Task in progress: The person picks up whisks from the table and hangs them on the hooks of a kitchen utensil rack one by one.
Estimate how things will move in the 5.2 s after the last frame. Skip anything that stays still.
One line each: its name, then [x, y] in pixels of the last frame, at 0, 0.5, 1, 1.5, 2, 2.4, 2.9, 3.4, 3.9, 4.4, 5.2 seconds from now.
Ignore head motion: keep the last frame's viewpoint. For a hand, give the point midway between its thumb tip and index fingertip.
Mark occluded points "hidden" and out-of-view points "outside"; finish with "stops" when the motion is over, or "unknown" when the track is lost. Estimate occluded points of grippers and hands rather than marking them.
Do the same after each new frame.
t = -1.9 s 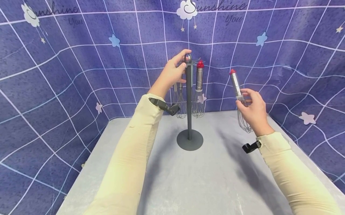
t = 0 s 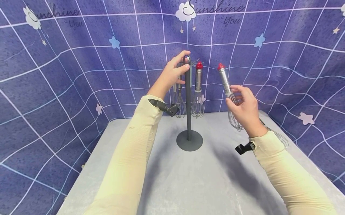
steel whisk with red-tipped handle: [230, 96] [226, 96] [223, 95] [220, 96] [216, 96] [214, 97] [213, 96] [212, 97] [211, 97] [209, 97] [206, 97]
right hand: [226, 93] [222, 92] [219, 92] [215, 93] [212, 94] [209, 95] [209, 94] [207, 95] [206, 95] [205, 96] [201, 96]

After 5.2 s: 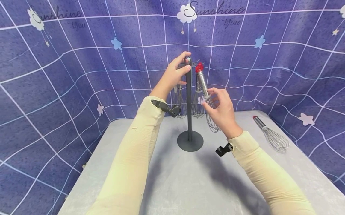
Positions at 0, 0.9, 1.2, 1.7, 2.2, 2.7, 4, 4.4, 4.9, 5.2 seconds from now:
steel whisk with red-tipped handle: [207, 97] [201, 97] [200, 97] [199, 97] stops
right hand: [202, 97] [196, 97] [194, 96] [193, 96] [194, 101] [194, 107] [196, 116] [196, 116] [198, 115] [201, 114]

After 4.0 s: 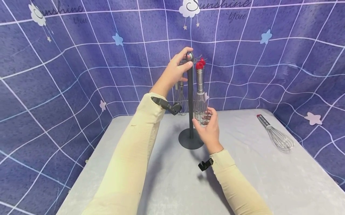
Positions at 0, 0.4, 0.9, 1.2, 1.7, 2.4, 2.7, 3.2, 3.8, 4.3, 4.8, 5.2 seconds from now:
left hand: [190, 55] [190, 56] [190, 55] [191, 56] [191, 56] [186, 51] [184, 52] [183, 53] [183, 54] [183, 54] [184, 56] [184, 56]
right hand: [197, 114] [198, 114] [200, 113] [202, 112] [204, 112] stops

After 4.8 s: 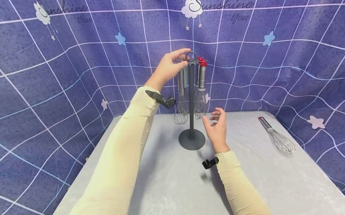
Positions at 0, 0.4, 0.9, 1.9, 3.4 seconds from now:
right hand: [206, 113] [207, 113] [208, 112] [236, 103] [266, 117]

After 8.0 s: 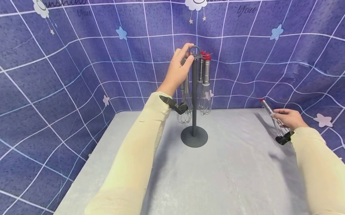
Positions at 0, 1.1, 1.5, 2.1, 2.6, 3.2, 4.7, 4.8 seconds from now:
steel whisk with red-tipped handle: [274, 116] [266, 104] [265, 102] [266, 97] [264, 93] [264, 90] [262, 85] [261, 84]
right hand: [267, 114] [260, 100] [259, 98] [261, 93] [259, 88] [259, 86] [256, 81] [256, 80]

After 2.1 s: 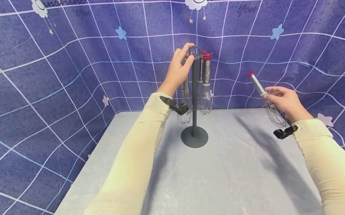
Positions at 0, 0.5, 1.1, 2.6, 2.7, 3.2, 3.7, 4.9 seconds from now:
steel whisk with red-tipped handle: [266, 97] [265, 92] [265, 90] [262, 84] [262, 84] [261, 81] [258, 79] [253, 76]
right hand: [261, 93] [260, 88] [260, 85] [257, 80] [257, 80] [255, 77] [253, 76] [247, 73]

